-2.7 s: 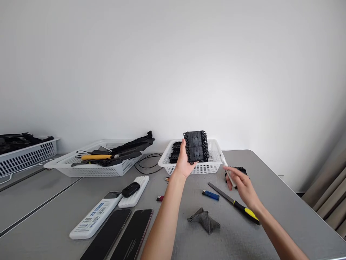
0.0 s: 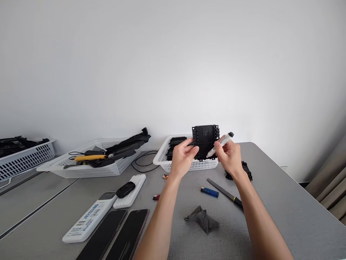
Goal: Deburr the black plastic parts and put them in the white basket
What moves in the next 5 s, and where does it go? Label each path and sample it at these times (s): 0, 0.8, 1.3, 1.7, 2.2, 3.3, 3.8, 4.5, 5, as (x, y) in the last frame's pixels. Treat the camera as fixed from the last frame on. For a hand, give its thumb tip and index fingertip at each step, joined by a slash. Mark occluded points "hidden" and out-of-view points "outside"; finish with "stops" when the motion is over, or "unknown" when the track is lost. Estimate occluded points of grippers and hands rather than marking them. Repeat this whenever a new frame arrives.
black plastic tray part: (205, 142) (205, 141) (202, 141) (202, 140) (201, 141) (210, 146) (203, 144) (192, 141) (219, 164)
white marker pen: (220, 145) (218, 145) (225, 149) (222, 152) (220, 153) (224, 145) (241, 143) (225, 207) (233, 217)
left hand: (201, 146)/(199, 138) (202, 148)/(199, 139) (199, 144)/(194, 138) (198, 143)/(195, 138) (199, 144)/(196, 139) (205, 149)/(203, 141) (197, 145)/(193, 140) (184, 142)/(183, 138) (211, 154)/(217, 151)
right hand: (215, 143)/(217, 150) (213, 144)/(217, 151) (216, 145)/(219, 147) (212, 148)/(210, 148) (211, 149)/(208, 150) (217, 141)/(214, 135) (232, 138)/(230, 130) (230, 220)/(219, 202) (242, 170)/(237, 163)

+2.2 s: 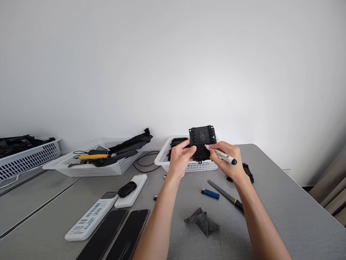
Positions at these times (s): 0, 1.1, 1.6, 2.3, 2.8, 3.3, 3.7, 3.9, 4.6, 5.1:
black plastic tray part: (203, 142) (211, 147) (204, 145) (193, 142) (220, 166) (198, 136) (196, 139) stops
black plastic tray part: (245, 170) (245, 170) (245, 170) (245, 170) (245, 170) (245, 170) (245, 170) (245, 170) (245, 170) (242, 162)
white marker pen: (221, 155) (226, 147) (243, 145) (225, 210) (235, 221) stops
left hand: (200, 146)/(197, 140) (207, 150)/(204, 143) (198, 146)/(194, 141) (186, 144)/(185, 140) (212, 156)/(218, 153) (193, 132)/(191, 126) (191, 136)/(191, 132) (190, 140)/(190, 137) (184, 137)/(185, 135) (175, 191)/(176, 186)
right hand: (212, 150)/(209, 151) (218, 143)/(216, 136) (233, 140)/(231, 132) (230, 223)/(219, 205) (243, 172)/(238, 166) (205, 131)/(212, 138) (202, 136)/(203, 138) (201, 139)/(203, 140) (212, 135)/(212, 137) (243, 177)/(237, 174)

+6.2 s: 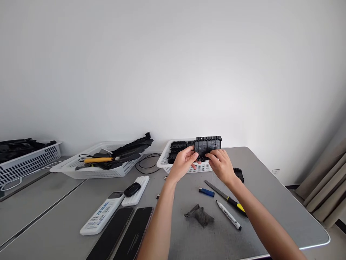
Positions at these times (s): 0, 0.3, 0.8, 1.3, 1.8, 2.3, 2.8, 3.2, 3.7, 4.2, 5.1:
black plastic tray part: (208, 148) (202, 146) (204, 146) (198, 141) (204, 144) (204, 145) (205, 146) (203, 144) (210, 146) (214, 148) (213, 147)
blue lighter: (207, 192) (207, 192) (203, 192) (220, 151) (225, 145) (225, 145) (225, 146) (222, 150) (203, 162) (204, 163) (206, 160)
left hand: (199, 152)/(201, 146) (195, 150)/(193, 146) (195, 150)/(195, 145) (190, 147)/(188, 143) (195, 148)/(195, 143) (195, 149)/(194, 143) (197, 152)/(197, 145) (195, 150)/(194, 144) (200, 153)/(201, 147) (200, 155)/(203, 149) (201, 154)/(204, 149)
right hand: (211, 157)/(205, 156) (211, 169)/(207, 163) (206, 194)/(205, 195) (214, 154)/(215, 153) (218, 143)/(221, 148) (217, 144)/(219, 148) (218, 143)/(220, 149) (220, 144)/(217, 149) (202, 156)/(203, 164) (203, 156)/(204, 163) (208, 154)/(208, 160)

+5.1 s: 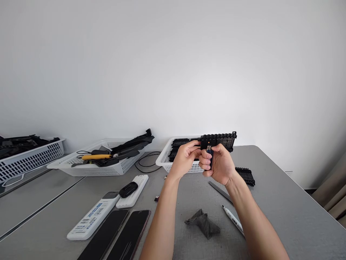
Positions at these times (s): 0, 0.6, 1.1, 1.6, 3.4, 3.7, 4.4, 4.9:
black plastic tray part: (218, 141) (210, 141) (210, 140) (218, 142) (206, 143) (205, 143) (213, 142) (216, 143)
blue lighter: (209, 157) (220, 149) (223, 149) (207, 158) (231, 143) (221, 147) (215, 155) (216, 156)
left hand: (203, 150)/(207, 144) (200, 147)/(199, 141) (200, 147)/(199, 142) (199, 151)/(206, 144) (201, 148)/(200, 142) (201, 148)/(201, 143) (205, 152)/(206, 146) (205, 153)/(209, 147)
right hand: (211, 149)/(212, 157) (222, 143)/(223, 151) (224, 142)/(225, 150) (208, 150)/(208, 158) (222, 140)/(226, 145) (217, 141)/(218, 149) (213, 145)/(215, 156) (214, 147)/(216, 155)

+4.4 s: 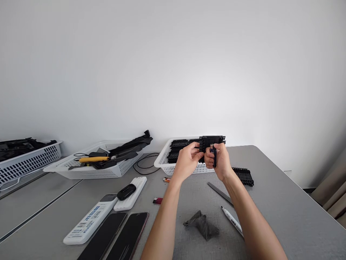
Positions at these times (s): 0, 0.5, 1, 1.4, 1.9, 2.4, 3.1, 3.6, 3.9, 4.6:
black plastic tray part: (212, 143) (215, 144) (213, 143) (213, 143) (207, 143) (201, 137) (209, 144) (206, 141) (212, 144) (218, 147)
blue lighter: (214, 155) (215, 157) (216, 155) (216, 155) (217, 155) (226, 143) (234, 142) (218, 153) (206, 160) (208, 160)
left hand: (204, 153)/(205, 147) (204, 154)/(208, 148) (203, 152)/(206, 147) (203, 153)/(205, 148) (201, 149)/(201, 146) (201, 146)/(194, 139) (201, 149)/(200, 150) (198, 145)/(197, 143) (199, 148)/(200, 144) (200, 150)/(204, 145)
right hand: (212, 146)/(214, 157) (213, 148)/(214, 156) (218, 146)/(217, 154) (217, 146)/(217, 154) (212, 142)/(216, 154) (213, 143)/(220, 145) (224, 140)/(230, 146) unknown

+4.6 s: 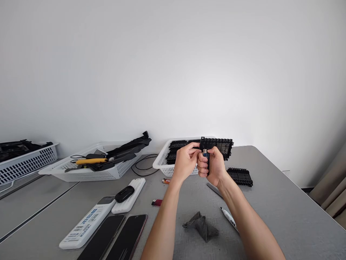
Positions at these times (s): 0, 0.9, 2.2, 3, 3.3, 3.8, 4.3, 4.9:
black plastic tray part: (217, 147) (206, 145) (199, 138) (207, 148) (206, 146) (212, 144) (215, 144) (211, 142)
blue lighter: (207, 160) (222, 152) (227, 144) (227, 143) (215, 153) (215, 157) (216, 156) (212, 157)
left hand: (199, 151)/(203, 146) (195, 146)/(194, 145) (190, 146)/(188, 142) (202, 151)/(201, 146) (201, 149)/(201, 147) (205, 152)/(206, 147) (206, 152)/(207, 147) (204, 150)/(205, 146)
right hand: (207, 151)/(207, 159) (223, 144)/(224, 152) (213, 141)/(223, 148) (216, 140)/(223, 146) (214, 141)/(213, 153) (213, 146)/(213, 156) (215, 147)/(215, 156) (211, 144)/(211, 156)

